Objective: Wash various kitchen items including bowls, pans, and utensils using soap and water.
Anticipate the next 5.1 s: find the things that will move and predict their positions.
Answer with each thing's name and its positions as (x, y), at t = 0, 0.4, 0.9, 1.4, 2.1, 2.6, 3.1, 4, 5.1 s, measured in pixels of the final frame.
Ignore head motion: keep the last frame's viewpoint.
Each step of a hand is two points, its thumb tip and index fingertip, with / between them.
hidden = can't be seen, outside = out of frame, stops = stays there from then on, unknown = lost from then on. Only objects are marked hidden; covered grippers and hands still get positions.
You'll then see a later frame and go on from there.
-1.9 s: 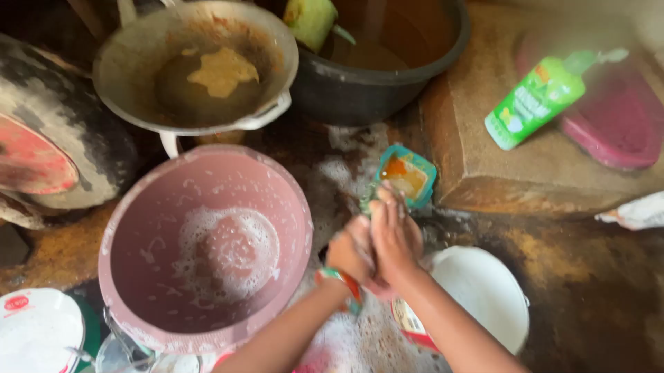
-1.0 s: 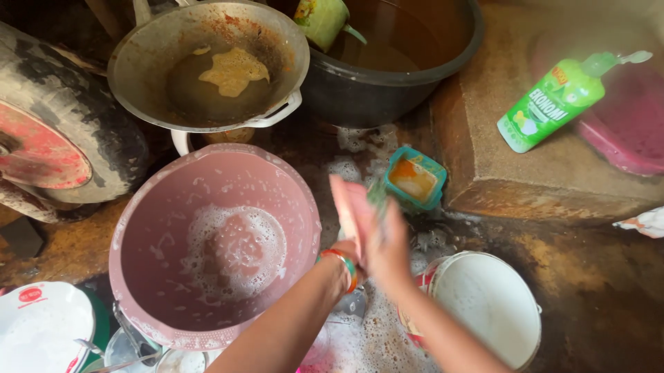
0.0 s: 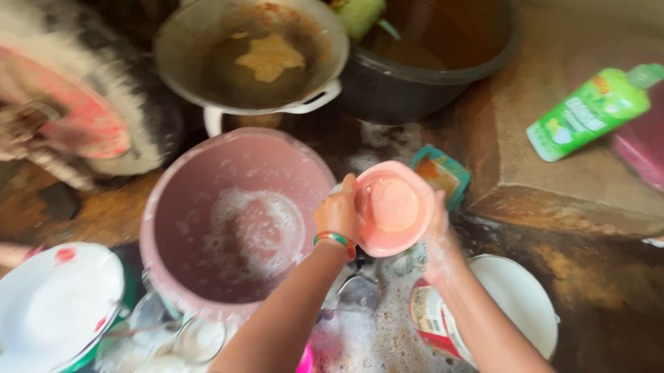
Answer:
small pink plastic bowl: (392, 209) (347, 213) (206, 205) (85, 239) (143, 230) outside outside hidden hidden
green scouring pad: (417, 254) (397, 146) hidden hidden (278, 247) (485, 273) hidden hidden hidden
small black cup: (361, 255) (361, 255) (361, 255) (361, 255) (361, 255) (361, 255) (361, 255) (420, 257) (416, 263)
left hand: (363, 192)/(355, 190) (337, 203)/(338, 166) (252, 197)/(245, 162) (200, 200)/(194, 168) (188, 232)/(169, 186) outside (319, 261)/(326, 251) (415, 251)/(411, 245) (400, 241)/(404, 245)
right hand: (441, 191)/(403, 192) (403, 164)/(407, 146) (270, 197)/(263, 204) (252, 231)/(242, 203) (279, 252)/(280, 225) (489, 244)/(485, 232) (461, 285)/(452, 290) (445, 306)/(444, 304) (472, 269)/(472, 264)

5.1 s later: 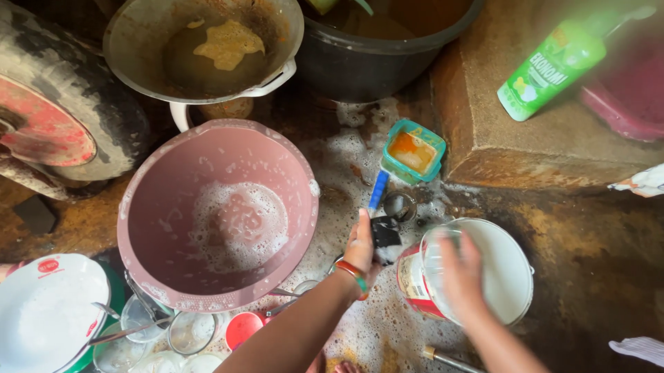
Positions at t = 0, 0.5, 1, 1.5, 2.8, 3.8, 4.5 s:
green scouring pad: hidden (360, 211) (379, 184) (366, 200) (412, 217) hidden (390, 217)
small black cup: (385, 236) (353, 227) (356, 215) (348, 229) (380, 240) hidden (358, 230)
left hand: (369, 217)/(375, 221) (371, 220)/(362, 206) (363, 205)/(362, 203) (335, 191)/(360, 193) (397, 263)/(386, 215) (360, 259)/(375, 220) (359, 237)/(366, 207)
right hand: (436, 235)/(438, 230) (374, 216)/(381, 197) (370, 192)/(377, 176) (359, 198)/(358, 187) (403, 256)/(411, 223) (348, 303)/(354, 258) (367, 244)/(385, 234)

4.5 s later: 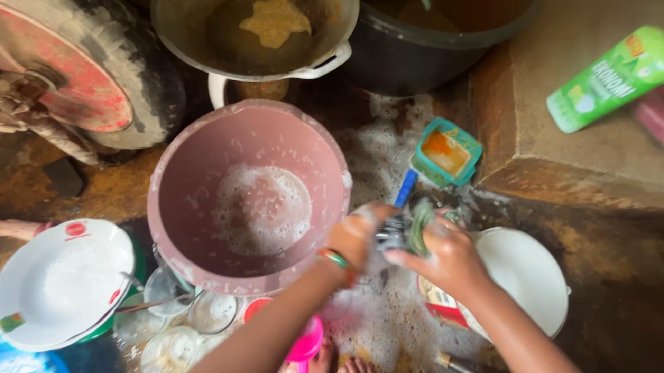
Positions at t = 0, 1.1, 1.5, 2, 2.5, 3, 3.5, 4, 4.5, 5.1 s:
green scouring pad: (425, 225) (468, 296) (441, 262) (392, 278) (378, 266) (365, 254) (307, 243) (321, 272) (375, 258) (498, 258)
small black cup: (390, 234) (390, 265) (405, 268) (400, 254) (386, 249) (370, 242) (313, 262) (263, 280) (200, 293) (205, 319)
left hand: (393, 242)/(405, 212) (397, 243)/(402, 257) (414, 297)/(420, 244) (371, 273)/(404, 241) (381, 268)/(403, 248) (352, 252)/(372, 219) (318, 243)/(324, 196) (248, 321)/(258, 267) (186, 347)/(146, 338) (210, 354)/(192, 336)
right hand: (399, 250)/(417, 242) (464, 296)/(464, 275) (470, 271)/(459, 244) (397, 286)/(389, 264) (402, 279)/(395, 269) (360, 267)/(374, 248) (311, 257)/(325, 214) (331, 277)/(341, 245) (378, 262)/(397, 220) (492, 252)/(512, 245)

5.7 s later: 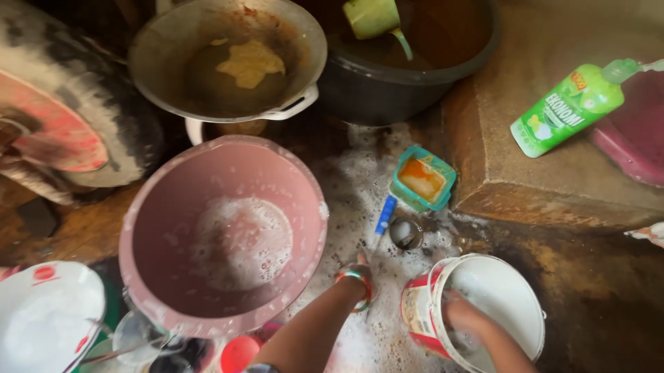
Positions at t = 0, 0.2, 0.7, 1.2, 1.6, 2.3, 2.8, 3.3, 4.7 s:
green scouring pad: (473, 311) (475, 322) (457, 322) stops
metal spatula with blue handle: (377, 240) (377, 240) (362, 236) (405, 234) (459, 225) (388, 244) (377, 232) (373, 209) (455, 206)
left hand: (379, 274)/(382, 267) (369, 276)/(371, 272) (367, 260)/(371, 256) (363, 259)/(379, 252) (353, 282)/(360, 278) (340, 291)/(351, 288) (347, 290)/(357, 288) (350, 294)/(360, 291) (348, 307)/(358, 307)
right hand: (430, 303)/(434, 294) (448, 298)/(450, 293) (450, 275)/(454, 267) (449, 235)/(430, 217) (475, 237)/(471, 232) (409, 259)/(410, 258) (379, 251)/(380, 253) (369, 234)/(375, 230) (469, 216)/(466, 216)

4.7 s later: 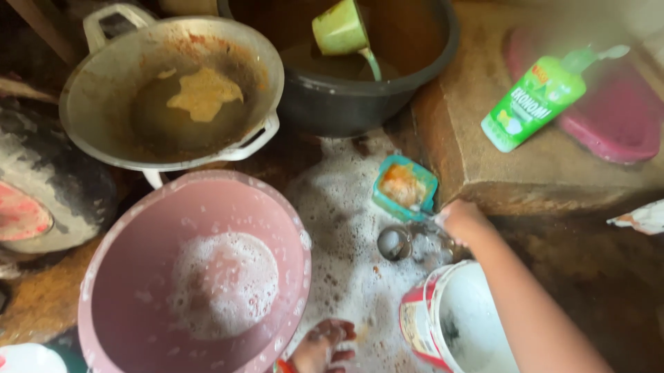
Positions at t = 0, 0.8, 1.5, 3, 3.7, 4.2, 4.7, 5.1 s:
green scouring pad: (450, 329) (450, 329) (386, 314) (449, 231) (463, 356) (396, 303) (419, 251) (400, 240)
metal spatula with blue handle: (431, 214) (391, 221) (391, 229) (386, 282) (395, 269) (412, 281) (393, 297) (386, 302)
left hand: (340, 332)/(351, 329) (380, 284)/(382, 284) (380, 288)/(388, 282) (349, 341)/(350, 323) (356, 325)/(338, 305) (370, 342)/(358, 305) (360, 356)/(352, 313) (346, 356)/(346, 320)
right hand: (446, 220)/(443, 220) (444, 292)/(442, 292) (376, 324)/(379, 291) (465, 191)/(460, 205) (441, 341)/(437, 312) (397, 316)/(391, 293) (431, 259)/(423, 246) (403, 229)/(396, 220)

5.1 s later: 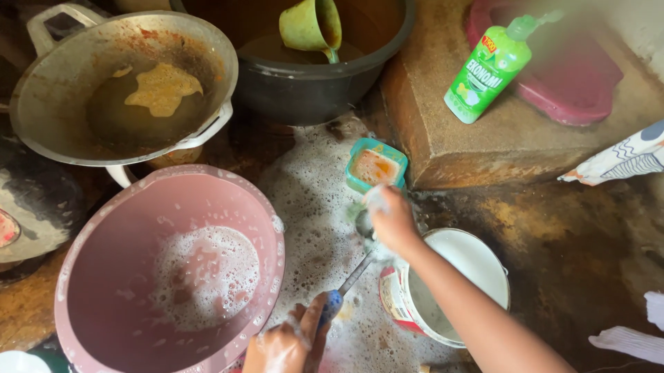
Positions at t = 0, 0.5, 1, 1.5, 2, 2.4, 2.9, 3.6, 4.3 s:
green scouring pad: (373, 212) (415, 227) (412, 176) (436, 280) (383, 245) (396, 225) (384, 217) (380, 190) (369, 223)
metal spatula with blue handle: (359, 269) (364, 263) (363, 267) (352, 246) (348, 260) (352, 269) (346, 264) (347, 260) (346, 259)
left hand: (325, 323)/(322, 289) (318, 328)/(314, 290) (315, 337)/(314, 303) (314, 307)/(300, 296) (324, 319)/(311, 292) (326, 330)/(313, 299) (320, 319)/(307, 287) (320, 320)/(306, 288) (317, 313)/(310, 287)
right hand: (375, 202)/(368, 194) (416, 177)/(404, 177) (390, 160)/(386, 166) (436, 291)/(438, 265) (378, 275)/(381, 248) (394, 256)/(384, 230) (377, 234)/(378, 219) (372, 195)/(380, 185) (376, 236)/(362, 222)

